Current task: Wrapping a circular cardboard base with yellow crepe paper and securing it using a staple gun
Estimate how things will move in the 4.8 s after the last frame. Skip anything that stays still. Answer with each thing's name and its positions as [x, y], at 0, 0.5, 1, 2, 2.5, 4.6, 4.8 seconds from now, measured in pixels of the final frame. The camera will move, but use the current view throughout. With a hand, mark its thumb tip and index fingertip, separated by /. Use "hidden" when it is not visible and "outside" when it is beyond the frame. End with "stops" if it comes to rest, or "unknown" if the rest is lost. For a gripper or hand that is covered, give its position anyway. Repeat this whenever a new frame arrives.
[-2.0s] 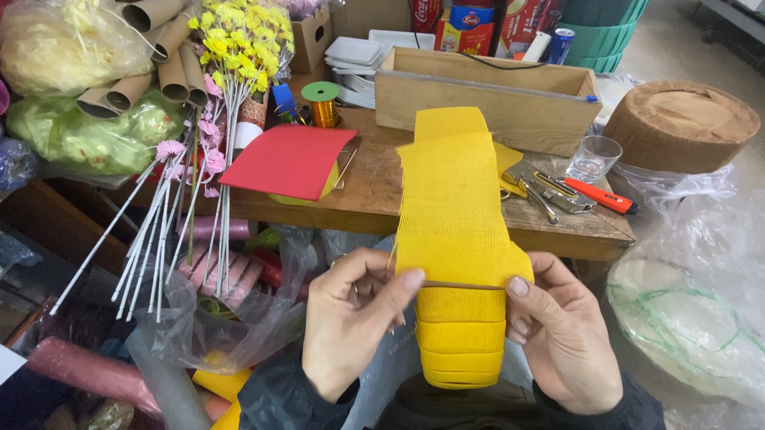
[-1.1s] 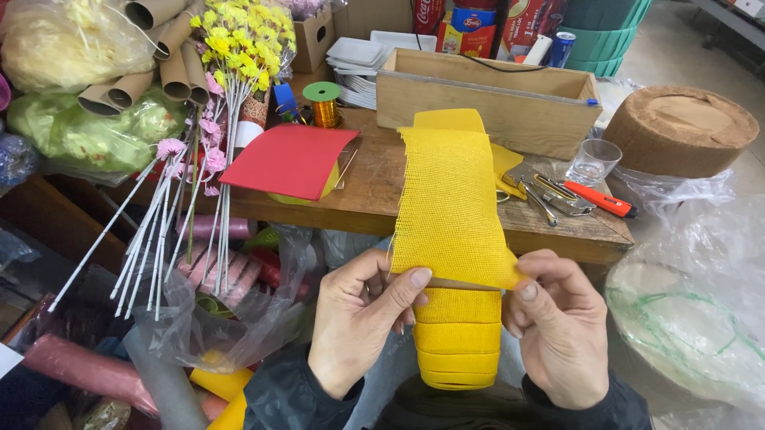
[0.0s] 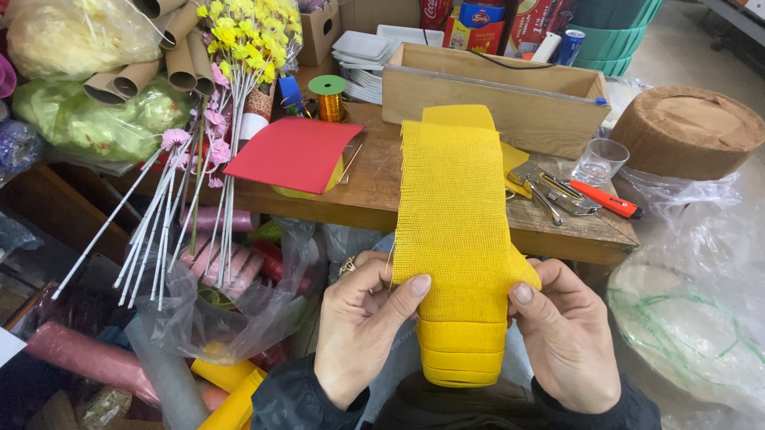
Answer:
round cardboard base wrapped in yellow: [460, 275] [461, 272] [462, 269] [452, 248] [451, 244] [378, 231] [377, 230]
long yellow crepe strip: [454, 215] [456, 218] [453, 218] [432, 216] [434, 218] [301, 243] [303, 245]
metal staple gun: [552, 191] [552, 191] [552, 191] [552, 191] [552, 191] hidden [445, 274]
left hand: [423, 282]/[409, 297] [426, 285]/[412, 292] [424, 287]/[412, 288] [395, 285]/[378, 272] [388, 289]/[365, 268] [337, 297]/[260, 274] [339, 299]/[260, 274]
right hand: [520, 290]/[527, 289] [516, 287]/[528, 281] [512, 288]/[526, 284] [492, 294]/[514, 272] [492, 294]/[511, 272] unknown

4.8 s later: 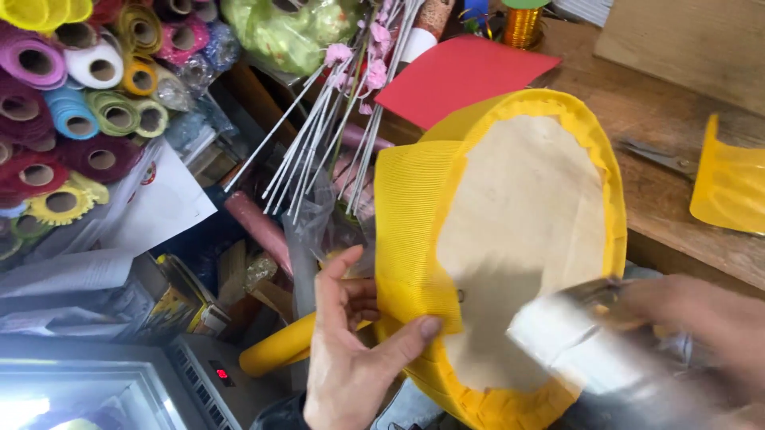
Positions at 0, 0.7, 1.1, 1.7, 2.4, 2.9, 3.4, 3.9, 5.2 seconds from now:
round cardboard base wrapped in yellow: [514, 253] [501, 231] [504, 228] [497, 213] [499, 237] [497, 226] [497, 229] [539, 245] [586, 242]
long yellow crepe strip: [412, 236] [413, 232] [413, 231] [409, 227] [395, 228] [398, 225] [400, 235] [518, 229] outside
metal staple gun: [598, 352] [513, 323] [507, 321] [494, 311] [510, 293] [473, 279] [469, 278] [718, 325] outside
left hand: [431, 323]/[360, 250] [433, 324]/[363, 246] [436, 327]/[363, 238] [438, 326]/[367, 231] [414, 318]/[371, 253] [420, 322]/[378, 255] [430, 334]/[381, 258] [477, 314]/[453, 253] [764, 370]/outside
right hand: [625, 370]/[594, 316] [578, 335]/[538, 303] [559, 320]/[540, 307] [533, 312]/[531, 297] [561, 328]/[523, 269] [524, 312]/[488, 263] [515, 288]/[517, 280] [668, 345]/[701, 262] outside

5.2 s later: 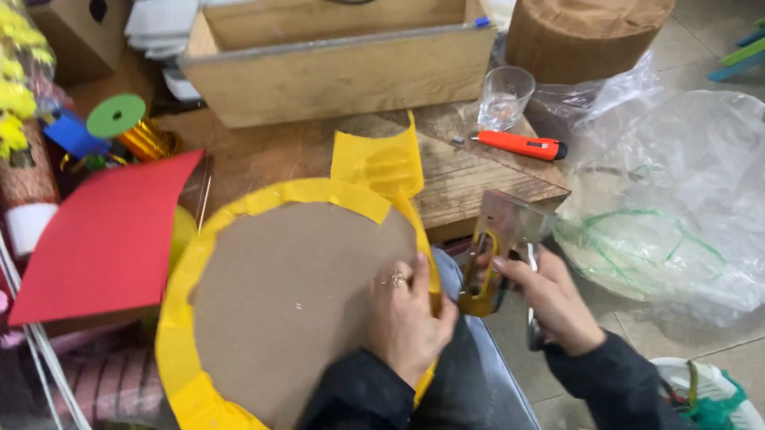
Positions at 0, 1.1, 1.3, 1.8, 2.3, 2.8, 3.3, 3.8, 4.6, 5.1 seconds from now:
round cardboard base wrapped in yellow: [296, 311] [281, 330] [280, 327] [284, 325] [284, 323] [272, 320] [280, 319] [305, 311] [290, 317] [282, 315]
long yellow crepe strip: [424, 257] [411, 265] [413, 260] [416, 266] [415, 264] [404, 265] [404, 256] [412, 250] [396, 237] [385, 226]
metal staple gun: [506, 257] [457, 281] [464, 281] [477, 275] [466, 287] [458, 279] [476, 266] [479, 196] [428, 202] [388, 192]
left hand: [450, 297]/[424, 256] [427, 307]/[404, 286] [430, 303]/[408, 294] [419, 297]/[419, 290] [419, 301]/[418, 291] [400, 307]/[394, 302] [373, 274]/[373, 252] [384, 210]/[383, 212] [354, 208]/[352, 214] [340, 211]/[351, 191]
right hand: [496, 266]/[484, 260] [490, 298]/[480, 289] [482, 308]/[481, 295] [492, 308]/[500, 298] [493, 306]/[488, 297] [483, 306]/[483, 285] [487, 293]/[491, 283] [485, 217]/[500, 198] [428, 215]/[459, 213] [392, 208]/[419, 202]

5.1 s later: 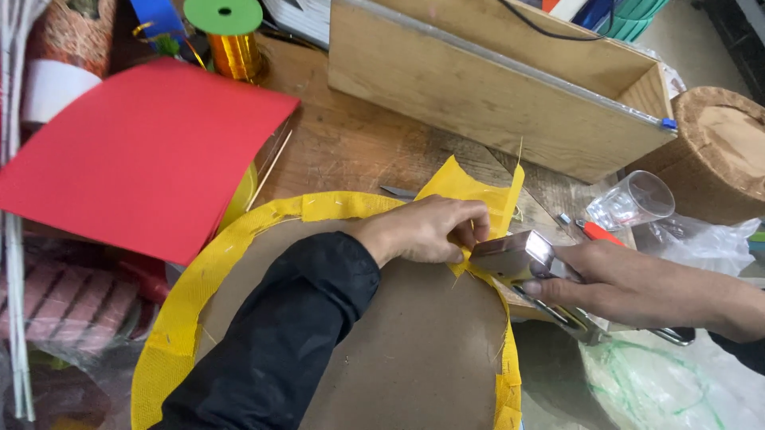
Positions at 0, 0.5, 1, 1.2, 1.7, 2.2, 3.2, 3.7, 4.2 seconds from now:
round cardboard base wrapped in yellow: [341, 346] [326, 350] [324, 351] [320, 351] [322, 349] [340, 364] [341, 332] [336, 330] [339, 345]
long yellow crepe strip: [502, 301] [490, 292] [483, 287] [478, 286] [493, 293] [517, 338] [511, 310] [510, 317] [516, 337]
metal staple gun: [528, 269] [529, 249] [513, 242] [515, 245] [526, 254] [625, 338] [543, 286] [536, 285] [595, 342]
left hand: [455, 257]/[479, 242] [445, 253]/[483, 232] [448, 252]/[483, 209] [450, 251]/[473, 205] [456, 241]/[477, 206] [500, 320]/[500, 319] [498, 323]/[503, 318] [502, 313]/[507, 316] [507, 336]/[517, 332]
right hand: [530, 291]/[565, 299] [549, 268]/[544, 254] [536, 257]/[525, 245] [542, 250]/[532, 246] [567, 262]/[531, 251] [618, 369]/[605, 348] [572, 299]/[574, 286] [568, 302]/[567, 286] [625, 371]/[610, 353]

